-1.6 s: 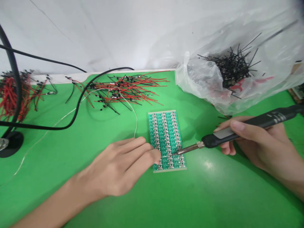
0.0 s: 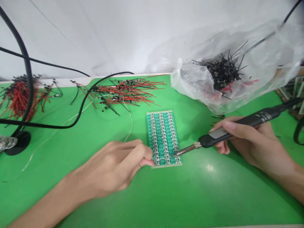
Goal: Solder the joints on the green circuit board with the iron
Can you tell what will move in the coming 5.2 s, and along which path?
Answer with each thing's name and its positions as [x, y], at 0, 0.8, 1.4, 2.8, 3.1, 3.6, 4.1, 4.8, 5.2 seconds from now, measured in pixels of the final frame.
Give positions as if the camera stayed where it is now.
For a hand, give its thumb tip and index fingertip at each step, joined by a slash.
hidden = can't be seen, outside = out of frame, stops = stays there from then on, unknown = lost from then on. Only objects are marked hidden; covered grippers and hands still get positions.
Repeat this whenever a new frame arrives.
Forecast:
black soldering iron: [227, 131] [224, 131] [225, 132] [230, 131] [228, 133] [226, 135] [225, 134] [228, 134] [226, 137]
thin silver solder wire: [131, 117] [132, 117] [132, 117] [128, 119] [127, 120] [130, 122] [131, 123] [130, 123] [132, 125]
left hand: [144, 158]/[147, 163] [151, 158]/[152, 160] [152, 156]/[153, 159] [142, 163]/[147, 165] [144, 166]/[149, 165] [153, 167]/[154, 167] [152, 167]/[155, 165] [152, 166]/[154, 166] [155, 171]/[156, 171]
right hand: [221, 125]/[213, 132] [218, 125]/[212, 134] [218, 124]/[211, 134] [222, 125]/[212, 134] [221, 128]/[213, 135] [220, 129]/[213, 139] [220, 128]/[212, 137] [221, 127]/[214, 138] [220, 132]/[213, 139]

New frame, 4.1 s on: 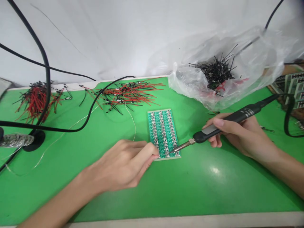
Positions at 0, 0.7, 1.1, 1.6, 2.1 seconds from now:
left hand: [153, 158]/[155, 157] [153, 157]/[155, 157] [155, 162]/[157, 162] stops

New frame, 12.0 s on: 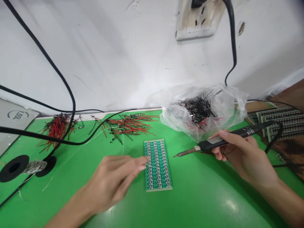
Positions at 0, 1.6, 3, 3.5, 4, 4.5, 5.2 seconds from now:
thin silver solder wire: [123, 144] [107, 168] hidden [67, 181] [108, 170] [92, 168] [97, 174]
left hand: [140, 171]/[150, 163] [100, 210]/[123, 193] unknown
right hand: [219, 133]/[212, 142] [220, 132]/[215, 140] [221, 130]/[216, 139] [224, 131]/[219, 140] [221, 132]/[217, 143] [221, 131]/[216, 141] [216, 134]/[212, 144]

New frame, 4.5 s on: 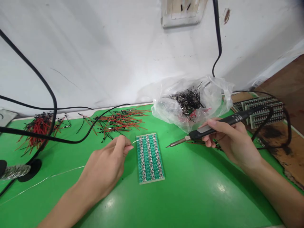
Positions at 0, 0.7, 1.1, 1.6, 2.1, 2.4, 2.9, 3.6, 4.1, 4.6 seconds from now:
black soldering iron: [210, 129] [206, 131] [205, 134] [207, 140] [209, 149] [208, 151] [197, 174] [214, 180] [205, 155] [195, 149]
thin silver solder wire: [78, 168] [84, 174] [85, 173] [85, 178] [86, 180] [90, 180] [85, 175] [68, 185] [75, 181] [78, 179]
green circuit board: [150, 158] [150, 158] [151, 160] [156, 183] [156, 181] [144, 183] stops
left hand: [128, 150]/[128, 151] [134, 149]/[139, 146] [138, 155]/[142, 153] [137, 170]/[146, 166] [138, 165]/[144, 161] [142, 168]/[147, 164] [137, 165]/[142, 162] [127, 171]/[132, 169] [132, 170]/[137, 166] [132, 167]/[137, 162]
right hand: [207, 121]/[203, 131] [203, 125]/[200, 134] [204, 127]/[198, 134] [202, 135]/[196, 141] [205, 148]/[197, 146] [205, 148]/[197, 149] [192, 170]/[185, 172] [212, 175]/[205, 179] [204, 150]/[196, 152] [191, 149]/[186, 147]

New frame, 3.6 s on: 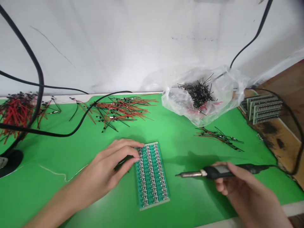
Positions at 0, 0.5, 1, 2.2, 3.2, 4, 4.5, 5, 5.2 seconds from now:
black soldering iron: [226, 171] [220, 147] [210, 141] [208, 144] stops
thin silver solder wire: [66, 180] [75, 176] [77, 174] [82, 171] [83, 171] [85, 171] [83, 173] [80, 173] [77, 176]
left hand: [134, 163]/[139, 160] [140, 161]/[146, 157] [140, 159]/[146, 154] [142, 162]/[148, 156] [142, 162]/[148, 156] [143, 162]/[149, 156] [142, 162]/[148, 156] [139, 162]/[145, 155] [139, 160]/[144, 155]
right hand: [225, 166]/[216, 170] [219, 142]/[209, 144] [206, 140]/[199, 139] [203, 144]/[194, 141] stops

